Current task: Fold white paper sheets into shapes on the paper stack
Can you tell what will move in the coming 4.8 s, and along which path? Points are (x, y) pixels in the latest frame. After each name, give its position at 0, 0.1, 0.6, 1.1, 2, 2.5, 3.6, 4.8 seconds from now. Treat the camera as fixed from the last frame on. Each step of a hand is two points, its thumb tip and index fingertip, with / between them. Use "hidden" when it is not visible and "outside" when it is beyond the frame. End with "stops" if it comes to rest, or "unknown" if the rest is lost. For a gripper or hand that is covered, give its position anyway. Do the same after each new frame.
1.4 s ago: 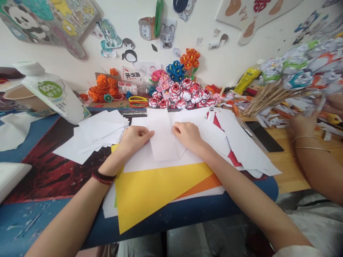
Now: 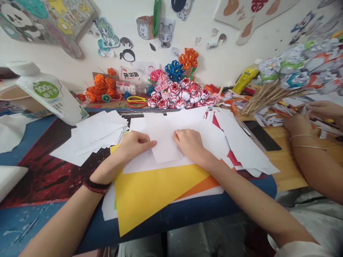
folded white paper sheet: (163, 139) (163, 137) (163, 140) (163, 140) (162, 142) (161, 143) (162, 133) (182, 134)
left hand: (157, 141)/(146, 150) (156, 144)/(145, 151) (157, 144)/(146, 151) (156, 148)/(147, 153) (157, 152)/(145, 156) (155, 154)/(143, 158) (154, 130)/(147, 139) (176, 152)/(182, 146)
right hand: (175, 133)/(178, 139) (176, 133)/(178, 139) (177, 135)/(181, 142) (182, 155)/(184, 149) (183, 158)/(185, 148) (183, 158)/(185, 148) (177, 135)/(187, 141) (237, 121)/(234, 119)

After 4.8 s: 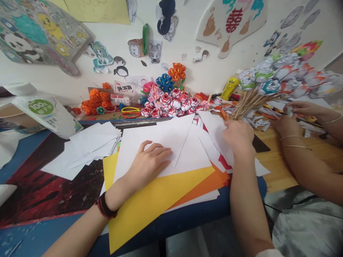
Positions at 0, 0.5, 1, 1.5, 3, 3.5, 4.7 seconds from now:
folded white paper sheet: (173, 141) (170, 144) (170, 142) (167, 146) (153, 142) (158, 146) (162, 140)
left hand: (168, 160)/(174, 154) (175, 172)/(172, 156) (172, 168)/(172, 157) (155, 147)/(154, 149) (157, 149)/(149, 158) (158, 146)/(153, 155) (148, 148)/(148, 150)
right hand: (225, 126)/(222, 124) (181, 130)/(178, 122) (180, 127)/(178, 120) (180, 122)/(178, 121) (161, 166)/(147, 137) (163, 143)/(160, 121) (168, 140)/(164, 130)

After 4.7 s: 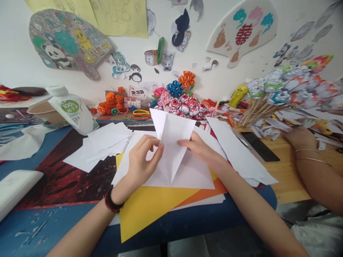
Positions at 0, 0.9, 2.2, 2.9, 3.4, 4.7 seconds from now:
folded white paper sheet: (172, 141) (175, 139) (172, 161) (165, 161) (167, 159) (170, 152)
left hand: (161, 147)/(161, 149) (150, 140)/(145, 116) (141, 166)/(156, 161) (141, 179)/(156, 172) (141, 159)/(137, 168) (163, 169)/(172, 154)
right hand: (178, 142)/(173, 132) (184, 138)/(183, 135) (211, 166)/(184, 156) (189, 186)/(174, 176) (187, 154)/(192, 164) (181, 160)/(179, 147)

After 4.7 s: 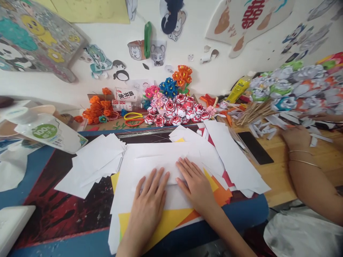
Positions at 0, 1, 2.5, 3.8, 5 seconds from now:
folded white paper sheet: (167, 170) (166, 169) (159, 173) (160, 173) (163, 174)
left hand: (161, 190)/(170, 173) (163, 189)/(170, 173) (140, 209)/(150, 191) (162, 203)/(165, 183) (162, 203)/(164, 183)
right hand: (179, 178)/(176, 163) (179, 176)/(178, 158) (181, 177)/(178, 160) (178, 173)/(179, 159) (186, 181)/(183, 155)

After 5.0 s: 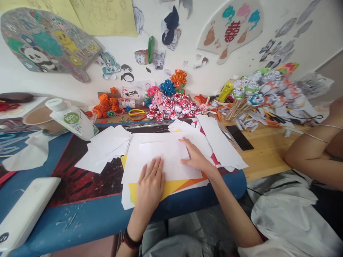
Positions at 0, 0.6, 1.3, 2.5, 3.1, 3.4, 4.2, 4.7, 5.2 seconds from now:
folded white paper sheet: (163, 154) (165, 154) (161, 136) (163, 141) (164, 154) (164, 157) (162, 155) (166, 152) (168, 157)
left hand: (163, 173)/(165, 159) (160, 165)/(162, 163) (149, 134)/(151, 134) (154, 139)/(152, 141) (155, 143)/(158, 146) (159, 144)/(161, 146) (150, 148)/(152, 151) (152, 138)/(154, 136) (161, 145)/(162, 148)
right hand: (182, 160)/(180, 140) (196, 155)/(189, 142) (171, 138)/(173, 145) (169, 153)/(170, 156) (161, 144)/(159, 144) (162, 145)/(162, 147) (170, 144)/(169, 146) (173, 141)/(172, 143) (167, 146)/(165, 149)

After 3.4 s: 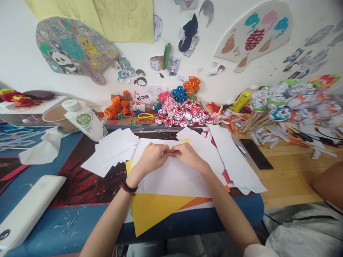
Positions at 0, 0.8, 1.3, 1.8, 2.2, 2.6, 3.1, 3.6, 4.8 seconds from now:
folded white paper sheet: (170, 168) (168, 165) (173, 162) (175, 168) (175, 171) (166, 157) (174, 151) (179, 152) (174, 151)
left hand: (166, 153)/(168, 155) (157, 156)/(158, 160) (160, 146)/(162, 144) (168, 154)/(168, 157) (166, 153)/(168, 158) (145, 144)/(147, 146) (159, 144)/(160, 143) (176, 143)/(177, 146) (160, 140)/(161, 143)
right hand: (169, 154)/(169, 156) (177, 154)/(177, 155) (181, 151)/(180, 152) (175, 156)/(172, 159) (176, 158)/(175, 161) (189, 151)/(188, 153) (182, 137)/(181, 139) (180, 138)/(179, 139) (191, 135)/(190, 129)

